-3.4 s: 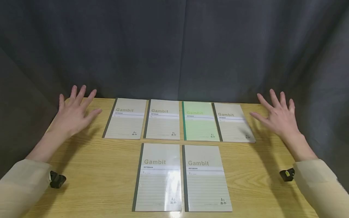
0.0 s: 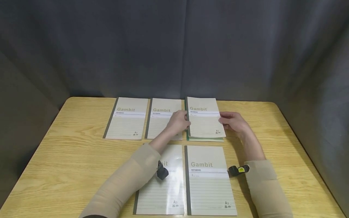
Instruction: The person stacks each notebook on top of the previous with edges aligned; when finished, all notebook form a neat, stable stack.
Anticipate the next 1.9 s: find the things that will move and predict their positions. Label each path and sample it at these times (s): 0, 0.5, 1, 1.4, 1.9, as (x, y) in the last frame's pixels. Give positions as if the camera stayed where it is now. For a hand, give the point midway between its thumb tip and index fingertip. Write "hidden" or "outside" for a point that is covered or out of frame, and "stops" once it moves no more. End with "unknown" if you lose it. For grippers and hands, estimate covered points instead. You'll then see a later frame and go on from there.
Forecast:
left hand: (191, 121) (188, 122) (188, 117) (188, 111) unknown

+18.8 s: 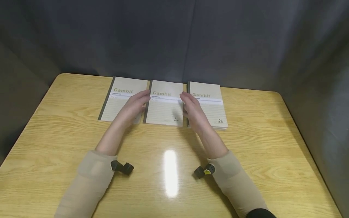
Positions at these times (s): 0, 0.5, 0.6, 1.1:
left hand: (152, 95) (144, 95) (144, 96) unknown

